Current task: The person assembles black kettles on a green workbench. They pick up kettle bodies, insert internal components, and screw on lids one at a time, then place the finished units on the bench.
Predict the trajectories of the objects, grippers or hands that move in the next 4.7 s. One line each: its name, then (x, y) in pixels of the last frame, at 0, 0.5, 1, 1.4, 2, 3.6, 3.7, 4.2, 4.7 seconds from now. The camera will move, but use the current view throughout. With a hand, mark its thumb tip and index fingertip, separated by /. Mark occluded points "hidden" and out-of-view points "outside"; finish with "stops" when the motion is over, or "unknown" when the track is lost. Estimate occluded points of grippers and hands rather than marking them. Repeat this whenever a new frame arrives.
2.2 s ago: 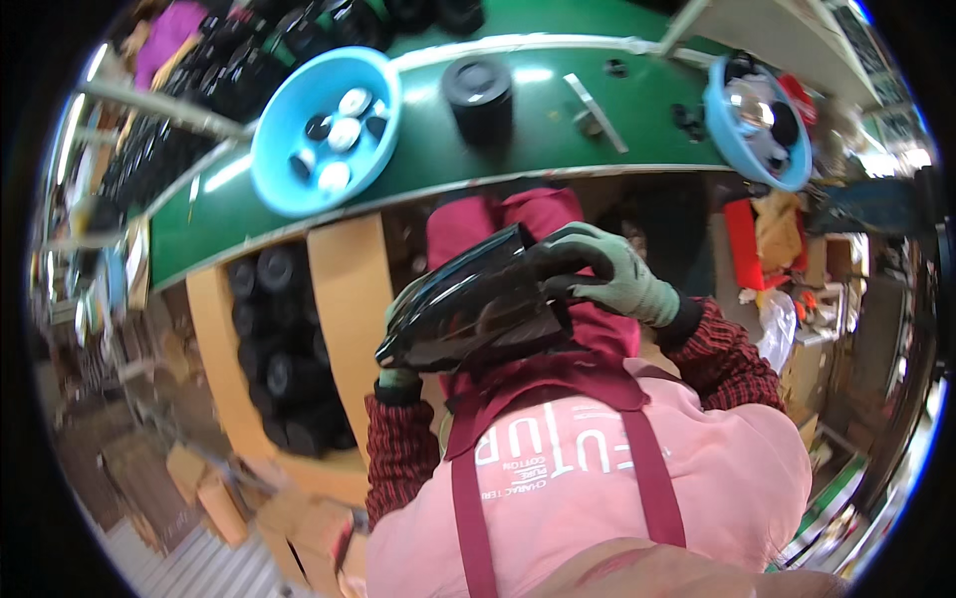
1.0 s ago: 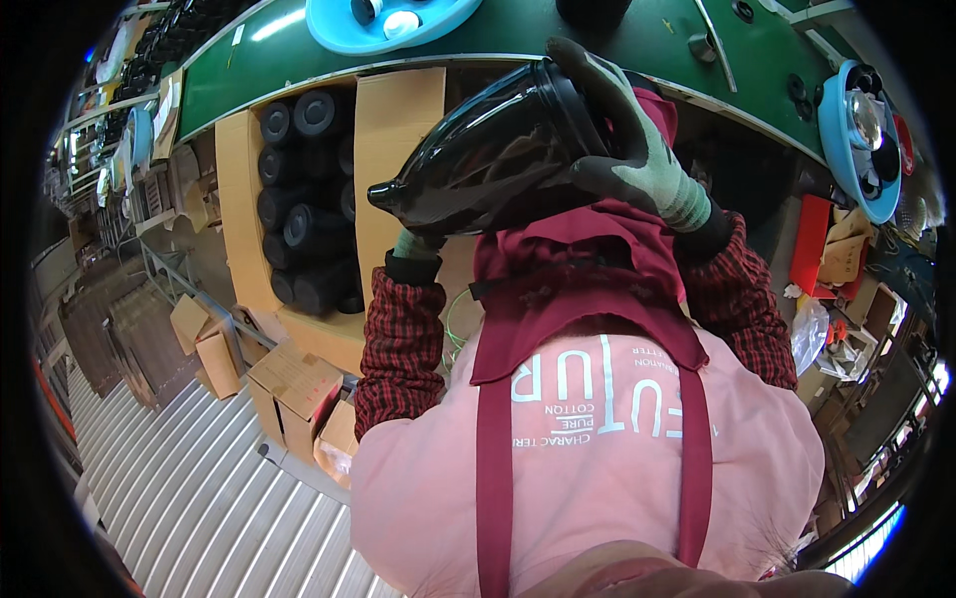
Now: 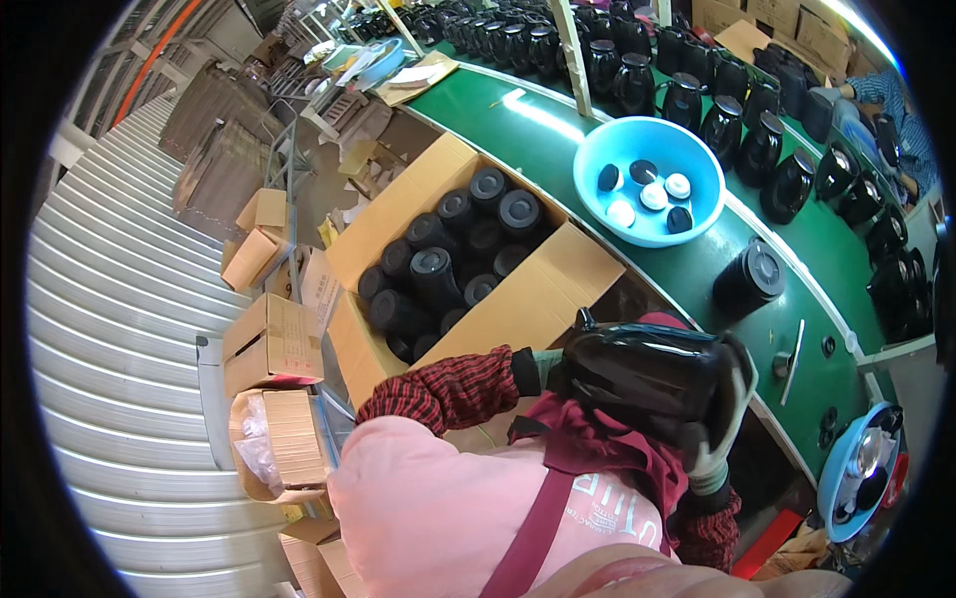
glossy black kettle body: (639, 374) (655, 388) (640, 373) (646, 400) (638, 401) (696, 428) (719, 415) (664, 402) (661, 411)
round black base cap: (723, 389) (725, 399) (717, 410) (725, 429) (694, 440) (777, 429) (784, 422) (699, 391) (691, 386)
metal T-handle wrench: (789, 363) (789, 363) (789, 363) (789, 363) (789, 363) (789, 363) (789, 363) (797, 369) (699, 374)
left hand: (605, 341)/(626, 331) (616, 362)/(634, 336) (599, 337)/(621, 305) (617, 365)/(649, 331) (616, 366)/(652, 342) (623, 469)/(679, 376) (621, 443)/(661, 381) (666, 413)/(700, 351) (687, 361)/(695, 352)
right hand: (698, 415)/(735, 346) (690, 409)/(720, 358) (728, 381)/(696, 362) (719, 400)/(711, 366) (686, 409)/(689, 384) (762, 434)/(769, 405) (789, 407)/(786, 372) (793, 377)/(804, 385) (703, 391)/(709, 367)

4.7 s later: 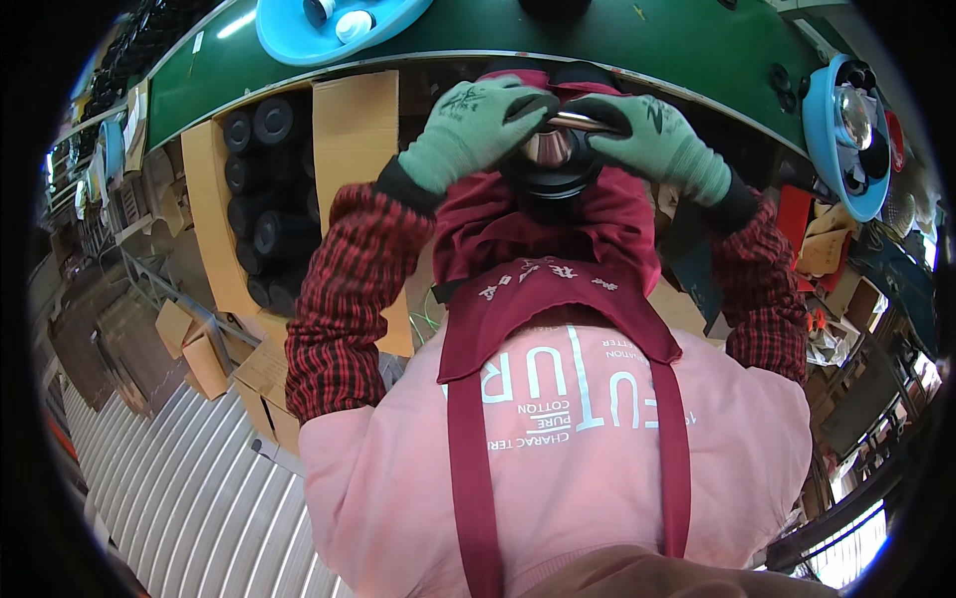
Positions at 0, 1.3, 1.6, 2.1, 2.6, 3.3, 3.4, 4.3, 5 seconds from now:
glossy black kettle body: (553, 197) (548, 204) (548, 204) (548, 204) (548, 204) (558, 199) (570, 202) (479, 21) (478, 2)
round black base cap: (553, 164) (552, 163) (524, 168) (536, 183) (550, 185) (568, 165) (579, 172) hidden hidden
metal T-handle wrench: (562, 129) (549, 139) (498, 154) (534, 146) (558, 146) (702, 37) (703, 35) stops
black and white screw lid: (354, 25) (354, 25) (354, 25) (354, 25) (354, 25) (354, 25) (354, 25) (359, 23) outside
left hand: (535, 120)/(541, 100) (538, 65)/(495, 31) (511, 173)/(532, 154) (505, 161)/(526, 133) (525, 146)/(558, 134) (548, 226)/(565, 144) (556, 235)/(579, 169) (359, 33)/(339, 25) outside
right hand: (587, 141)/(573, 105) (533, 72)/(524, 45) (481, 107)/(463, 92) (550, 157)/(565, 134) (571, 179)/(587, 180) (679, 30)/(675, 41) (681, 24)/(677, 36) (514, 63)/(528, 35) (497, 46)/(521, 20)

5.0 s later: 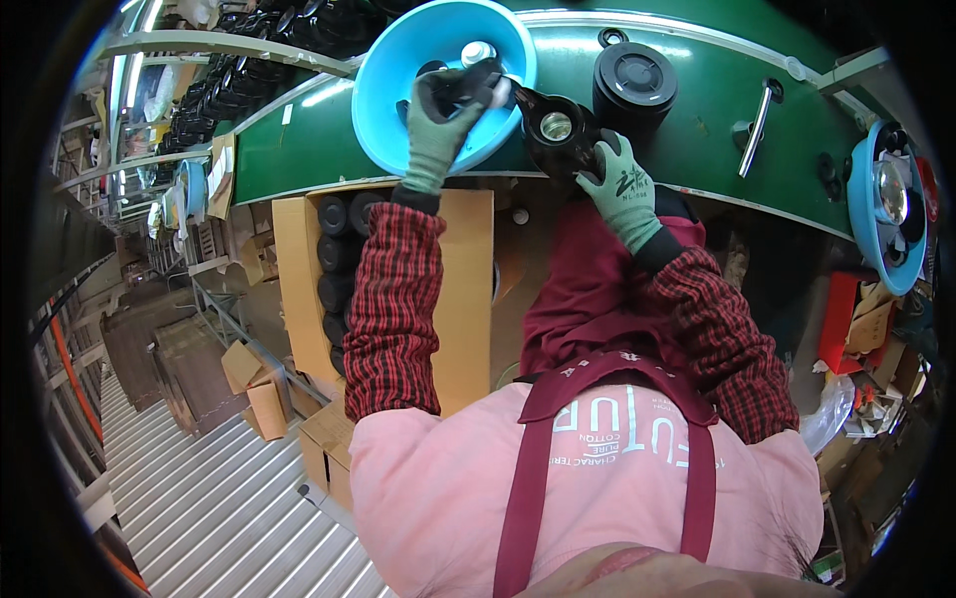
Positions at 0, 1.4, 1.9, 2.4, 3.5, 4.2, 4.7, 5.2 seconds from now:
glossy black kettle body: (557, 135) (551, 134) (550, 134) (550, 133) outside outside stops
glossy black kettle body: hidden hidden hidden hidden outside outside outside (740, 177)
black and white screw lid: (481, 85) (542, 113) (555, 122) (545, 121) outside outside stops
left hand: (492, 106)/(456, 77) (541, 157)/(549, 70) (578, 98)/(554, 43) (541, 158)/(541, 89) (587, 144)/(571, 105) (583, 158)/(564, 118) (589, 156)/(571, 118) (633, 236)/(623, 184)
right hand: (575, 175)/(594, 147) (558, 171)/(578, 145) (560, 169)/(580, 145) (567, 171)/(580, 139) outside unknown

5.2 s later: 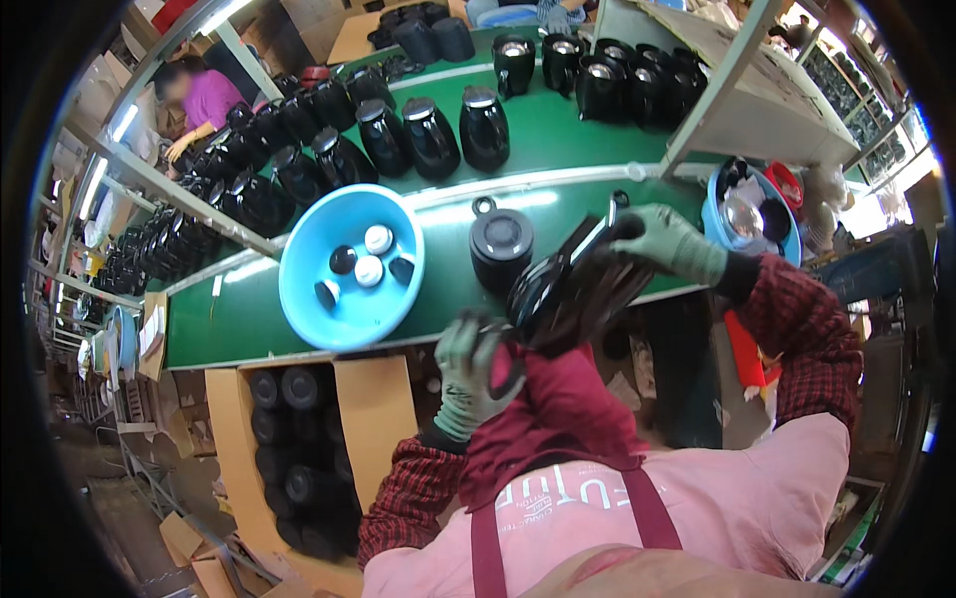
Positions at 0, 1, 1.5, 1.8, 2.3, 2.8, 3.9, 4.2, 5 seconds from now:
glossy black kettle body: (580, 287) (511, 458) (450, 417) (459, 404) (475, 431) (495, 440) (525, 429) (489, 422) (583, 354)
round black base cap: (500, 235) (500, 235) (487, 235) (504, 329) (539, 401) (557, 388) (590, 380) (561, 391) (575, 341)
left hand: (517, 364)/(494, 324) (484, 470)/(477, 432) (447, 459)/(430, 444) (455, 458)/(441, 436) (440, 458)/(438, 429) (432, 449)/(424, 415) (471, 443)/(460, 402) (442, 448)/(425, 410) (572, 461)/(541, 413)
right hand: (605, 251)/(606, 237) (560, 438)/(538, 423) (468, 265)/(464, 210) (519, 371)/(498, 290) (542, 444)/(522, 372) (554, 384)/(521, 355) (563, 373)/(538, 346) (570, 399)/(551, 350) (591, 358)/(569, 338)

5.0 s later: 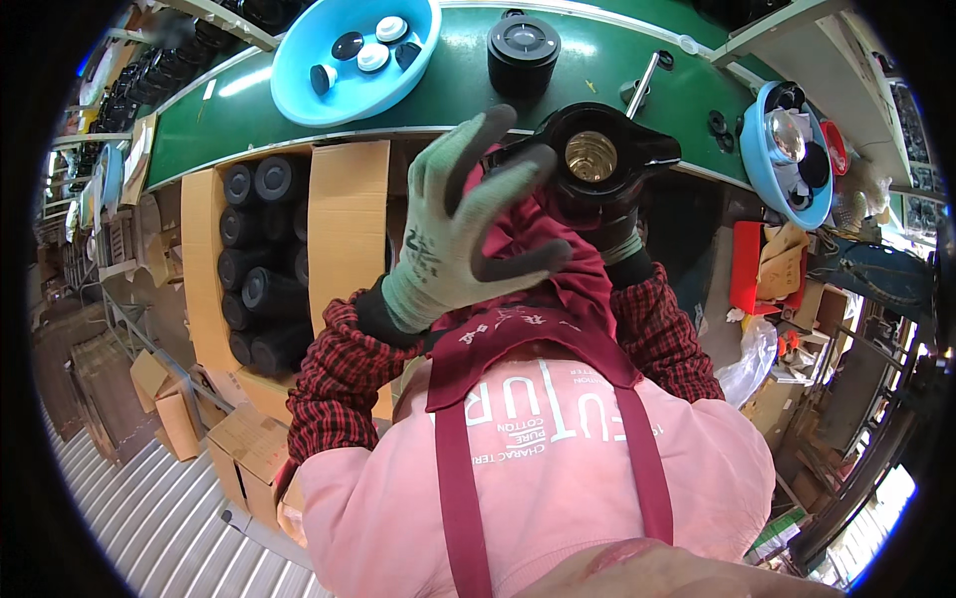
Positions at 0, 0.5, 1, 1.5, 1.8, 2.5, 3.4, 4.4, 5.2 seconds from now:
glossy black kettle body: (595, 158) (569, 184) (534, 219) (532, 227) (533, 229) (523, 235) (523, 235) (523, 235) (524, 93)
round black base cap: (599, 133) (607, 118) (538, 186) (534, 195) (538, 196) (536, 204) (509, 216) (524, 203) (448, 67)
metal T-handle wrench: (639, 87) (639, 87) (651, 96) (542, 169) (543, 175) (534, 180) (492, 189) (529, 196) (639, 78)
left hand: (558, 249)/(539, 153) (485, 280)/(476, 228) (528, 229)/(508, 150) (527, 164)/(524, 153) (517, 173)/(525, 159) (513, 138)/(493, 90) (467, 196)/(480, 176) (527, 188)/(546, 182) (434, 82)/(475, 83)
right hand: (600, 174)/(580, 148) (594, 144)/(579, 113) (646, 103)/(652, 103) (560, 181)/(541, 153) (564, 141)/(547, 106) (519, 128)/(513, 108) (484, 180)/(502, 173) (511, 222)/(530, 227) (608, 166)/(600, 116)

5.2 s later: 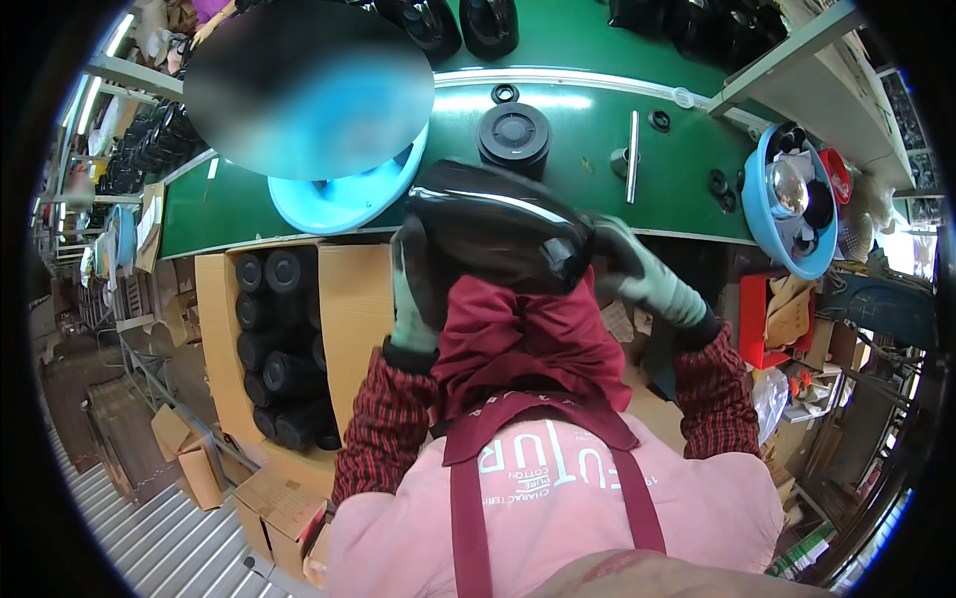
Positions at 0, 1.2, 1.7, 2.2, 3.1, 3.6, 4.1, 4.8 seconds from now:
glossy black kettle body: (500, 227) (580, 157) (592, 163) (593, 154) (593, 154) (600, 169) (595, 161) (594, 160)
black and white screw lid: hidden (370, 161) (591, 137) (530, 109) (513, 133) (601, 137) stops
left hand: (410, 222)/(453, 206) (387, 162)/(361, 144) (590, 164)/(604, 102) (564, 116)/(543, 80) (538, 145)/(515, 101) (603, 165)/(610, 111) (604, 165)/(604, 110) (597, 173)/(591, 115)
right hand: (593, 285)/(584, 230) (573, 195)/(592, 193) (572, 192)/(595, 183) (615, 138)/(631, 114) (695, 135)/(701, 116) (581, 196)/(610, 178) (576, 190)/(605, 174) (579, 189)/(608, 171)

